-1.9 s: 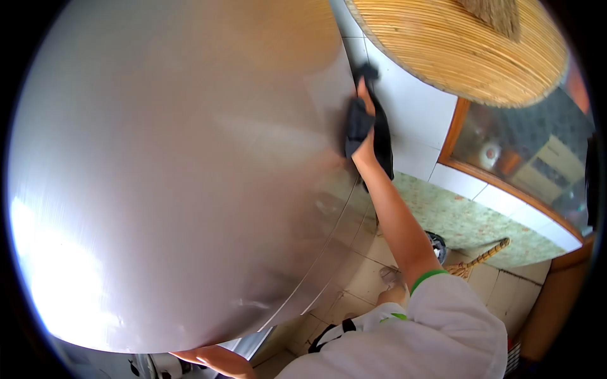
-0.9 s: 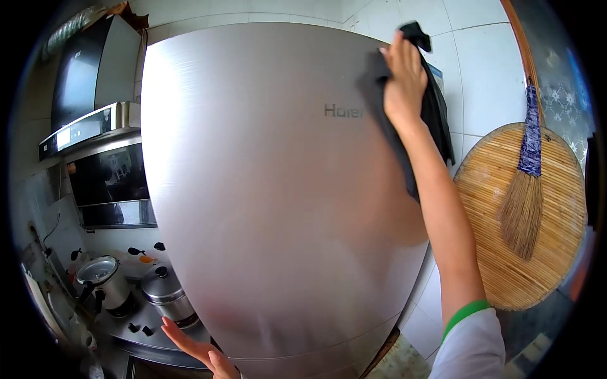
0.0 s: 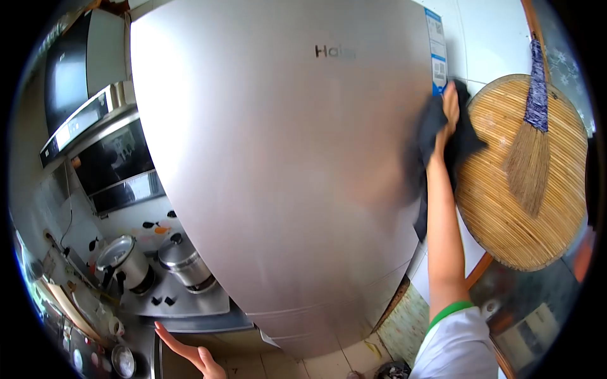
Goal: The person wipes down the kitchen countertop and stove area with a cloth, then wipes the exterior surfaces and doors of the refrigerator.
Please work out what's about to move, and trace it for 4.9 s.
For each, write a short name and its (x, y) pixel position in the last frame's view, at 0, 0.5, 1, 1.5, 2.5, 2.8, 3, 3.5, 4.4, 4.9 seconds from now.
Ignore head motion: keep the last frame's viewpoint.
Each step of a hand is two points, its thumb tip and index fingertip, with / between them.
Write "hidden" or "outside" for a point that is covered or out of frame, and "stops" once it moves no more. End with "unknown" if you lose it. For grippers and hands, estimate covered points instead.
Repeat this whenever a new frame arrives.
dark cleaning cloth: (444, 137) (376, 291) (310, 341) (399, 274) (232, 265) (243, 29) (406, 29) (400, 163) (247, 251) (259, 305)
left hand: (203, 349)/(156, 329) (304, 330)/(291, 320) (272, 349)/(283, 340) (315, 350)/(312, 337) (324, 353)/(320, 340) (335, 349)/(332, 339) (343, 353)/(341, 342) (335, 365)/(333, 354) (322, 376)/(317, 366) (325, 378)/(318, 369)
right hand: (437, 101)/(451, 89) (361, 274)/(365, 272) (325, 327)/(317, 316) (419, 246)/(408, 250) (181, 263)/(176, 256) (215, 25)/(206, 22) (413, 20)/(412, 7) (414, 130)/(408, 119) (228, 275)/(214, 267) (247, 314)/(240, 310)

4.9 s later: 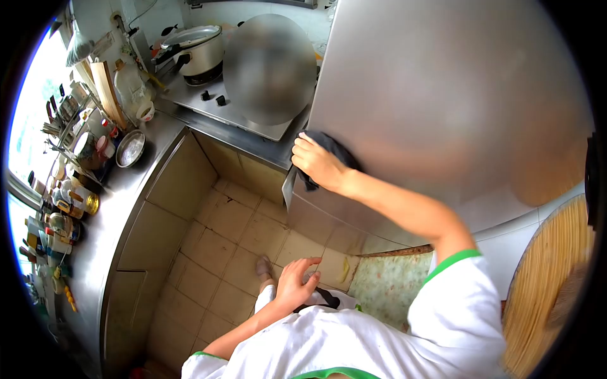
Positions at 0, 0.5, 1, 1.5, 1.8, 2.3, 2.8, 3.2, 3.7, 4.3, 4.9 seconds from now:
dark cleaning cloth: (327, 153) (336, 159) (511, 205) (362, 124) (370, 202) (341, 148) (371, 153) (310, 160) (332, 196) (408, 260) (329, 256)
silver middle refrigerator door: (365, 221) (365, 221) (365, 221) (365, 221) (365, 221) (365, 221) (365, 221) (365, 221) (365, 221) (365, 221) (374, 254)
left hand: (319, 276)/(320, 262) (320, 273)/(320, 260) (330, 277)/(330, 265) (325, 273)/(327, 263) (314, 275)/(314, 264) (307, 261)/(308, 251) (271, 277)/(274, 267) (254, 276)/(257, 269) (281, 291)/(282, 284) (288, 199)/(286, 176) (269, 243)/(285, 239)
right hand: (307, 154)/(302, 145) (312, 165)/(309, 160) (519, 202)/(534, 199) (298, 94)/(295, 81) (347, 205)/(342, 201) (338, 143)/(326, 137) (372, 139)/(359, 136) (305, 159)/(298, 155) (321, 204)/(317, 202) (420, 259)/(427, 255) (319, 269)/(321, 256)

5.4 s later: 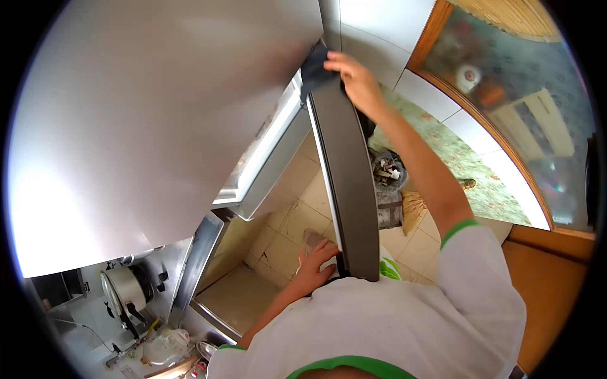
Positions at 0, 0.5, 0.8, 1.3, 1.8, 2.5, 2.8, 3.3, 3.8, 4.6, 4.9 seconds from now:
dark cleaning cloth: (321, 71) (330, 46) (342, 67) (483, 251) (441, 206) (362, 277) (352, 268) (332, 247) (296, 250) (275, 171) (258, 220)
silver middle refrigerator door: (345, 171) (383, 157) (391, 154) (388, 146) (402, 159) (243, 200) (253, 188) (259, 173) (357, 201) (377, 142) (377, 142)
left hand: (332, 268)/(338, 249) (355, 214)/(354, 193) (381, 186)/(380, 165) (378, 121)/(375, 103) (431, 137)/(424, 123) (281, 252)/(282, 236) (251, 243)/(247, 228) (237, 227)/(222, 218) (350, 274)/(344, 262) (262, 246)/(267, 235) (256, 249)/(261, 239)
right hand: (344, 75)/(328, 69) (324, 51)/(321, 35) (352, 73)/(343, 72) (484, 234)/(477, 231) (453, 244)/(446, 238) (393, 274)/(389, 264) (376, 260)/(370, 251) (343, 241)/(336, 236) (296, 243)/(301, 238) (253, 193)/(252, 189) (255, 229)/(253, 228)

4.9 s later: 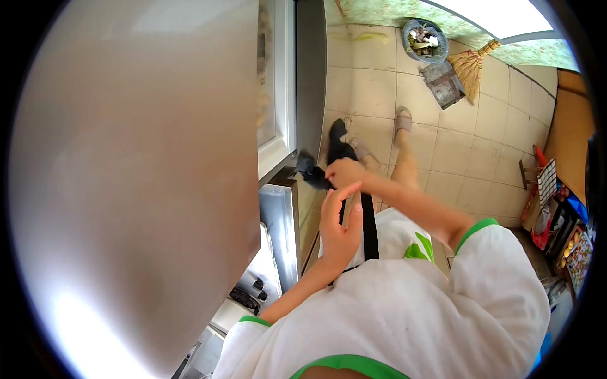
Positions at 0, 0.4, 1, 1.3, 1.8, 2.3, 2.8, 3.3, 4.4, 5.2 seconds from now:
dark cleaning cloth: (327, 161) outside (302, 126) (405, 104) (495, 105) (473, 159) (409, 140) (309, 107) (321, 57) (330, 23)
silver middle refrigerator door: (507, 17) (507, 17) (507, 17) (507, 17) outside (381, 40) (268, 68) stops
left hand: (357, 205)/(357, 187) (346, 209)/(344, 192) (355, 185)/(352, 161) outside unknown
right hand: (330, 174)/(327, 174) outside (302, 160)/(295, 148) (411, 96)/(403, 92) (502, 105)/(501, 97) (480, 158)/(478, 148) (422, 140)/(421, 130) (310, 154)/(306, 132) (325, 68)/(323, 66) (334, 24)/(330, 19)

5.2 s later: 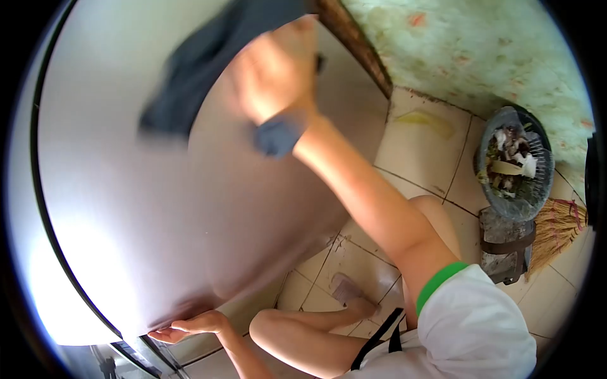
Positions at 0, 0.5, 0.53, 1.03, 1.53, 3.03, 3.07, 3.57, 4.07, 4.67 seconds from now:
dark cleaning cloth: (232, 66) (249, 232) (230, 252) (294, 101) (328, 112) (367, 118) (365, 120) (330, 177) (304, 222) (386, 117)
left hand: (168, 323)/(149, 327) (168, 320)/(149, 325) (168, 321)/(149, 326) (169, 322)/(149, 327) (174, 325)/(153, 329) (170, 314)/(154, 323) (171, 313)/(154, 323) (171, 312)/(154, 321) (172, 313)/(153, 321) (178, 318)/(163, 327)
right hand: (244, 69)/(245, 52) (236, 252)/(240, 247) (231, 254)/(235, 249) (261, 127)/(264, 137) (319, 101)/(311, 90) (371, 92)/(367, 95) (375, 100)/(371, 103) (322, 138)/(334, 153) (276, 241)/(283, 224) (389, 99)/(391, 100)

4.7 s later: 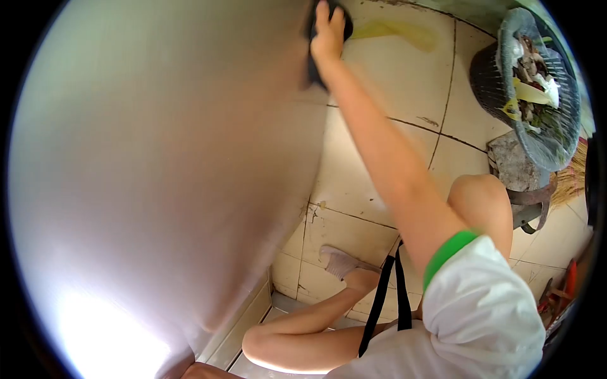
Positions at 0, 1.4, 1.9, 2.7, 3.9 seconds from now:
dark cleaning cloth: (327, 33) hidden (316, 112) (330, 85) (269, 264)

